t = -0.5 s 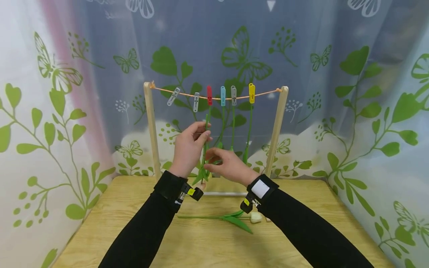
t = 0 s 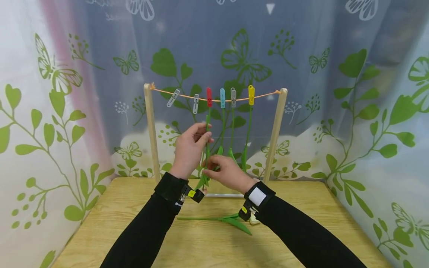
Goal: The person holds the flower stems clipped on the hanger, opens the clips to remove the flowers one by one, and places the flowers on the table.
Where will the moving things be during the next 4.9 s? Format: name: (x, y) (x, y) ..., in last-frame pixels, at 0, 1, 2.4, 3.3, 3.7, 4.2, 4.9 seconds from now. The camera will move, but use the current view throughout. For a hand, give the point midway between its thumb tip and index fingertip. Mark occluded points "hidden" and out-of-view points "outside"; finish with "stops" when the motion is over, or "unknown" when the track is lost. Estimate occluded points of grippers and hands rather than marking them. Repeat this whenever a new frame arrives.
pale pink tulip: (206, 156) (214, 155) (224, 158) (224, 163) (224, 165) (224, 167) (224, 169)
left hand: (211, 130) (198, 132) (195, 153) (196, 161) (195, 164) (195, 166) (194, 168)
right hand: (203, 169) (222, 163) (233, 160) (231, 165) (231, 165) (231, 168) (229, 169)

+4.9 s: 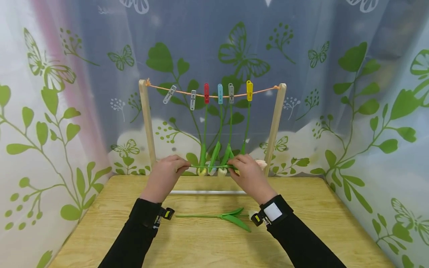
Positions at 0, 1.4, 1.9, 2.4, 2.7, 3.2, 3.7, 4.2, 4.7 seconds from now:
pale pink tulip: (222, 167) (221, 171) (221, 173) (221, 175) (220, 176) (221, 178) (221, 179) (220, 180) (220, 184)
left hand: (192, 165) (191, 171) (191, 172) (192, 173) (192, 175) (192, 178) (191, 179) (191, 180) (191, 184)
right hand: (228, 166) (229, 170) (229, 171) (230, 172) (229, 175) (229, 176) (228, 177) (228, 177) (227, 181)

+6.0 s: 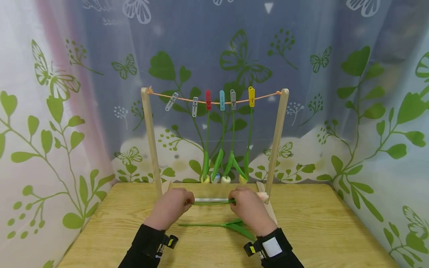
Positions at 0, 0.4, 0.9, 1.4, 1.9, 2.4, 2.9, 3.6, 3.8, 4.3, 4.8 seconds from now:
pale pink tulip: (222, 203) (222, 207) (222, 215) (222, 219) (222, 221) (223, 223) (223, 225) (222, 228) stops
left hand: (194, 201) (194, 204) (195, 212) (194, 214) (194, 217) (195, 219) (195, 222) (193, 224) (194, 224) (195, 222) (202, 206)
right hand: (229, 200) (229, 203) (231, 211) (231, 215) (232, 216) (231, 218) (232, 218) (231, 222) (231, 222) (227, 214) (228, 207)

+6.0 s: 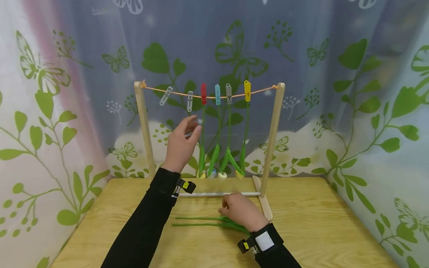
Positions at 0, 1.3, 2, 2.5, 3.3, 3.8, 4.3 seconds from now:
red clothespin: (204, 94) (204, 94) (204, 94) (204, 94) (204, 94) (202, 104) (202, 106)
right hand: (221, 207) (218, 209) (219, 206) (226, 156) (213, 93) (202, 99) (204, 103)

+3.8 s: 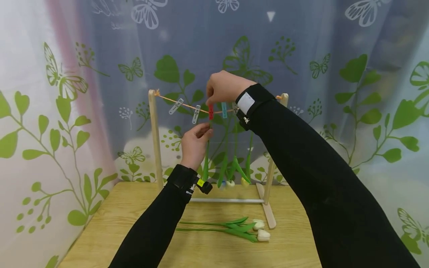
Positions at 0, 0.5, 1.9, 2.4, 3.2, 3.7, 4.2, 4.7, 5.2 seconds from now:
yellow tulip: (206, 158) (206, 158) (208, 160) (208, 160) (208, 164) (212, 164) (211, 164) (213, 164) (216, 162)
right hand: (209, 107) (211, 111) (211, 107) (214, 101) (220, 143) (214, 162) (209, 171) (212, 177) (217, 176)

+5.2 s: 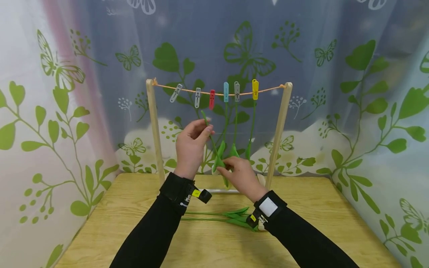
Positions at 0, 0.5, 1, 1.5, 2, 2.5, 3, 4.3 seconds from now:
yellow tulip: (217, 154) (223, 153) (226, 148) (227, 147) (228, 148) (228, 149) (227, 151) (228, 158)
left hand: (212, 125) (207, 126) (204, 130) (200, 134) (199, 140) (197, 145) (196, 151) (197, 159)
right hand: (218, 167) (226, 163) (235, 157) (239, 154) (241, 153) (241, 152) (240, 153) (237, 158)

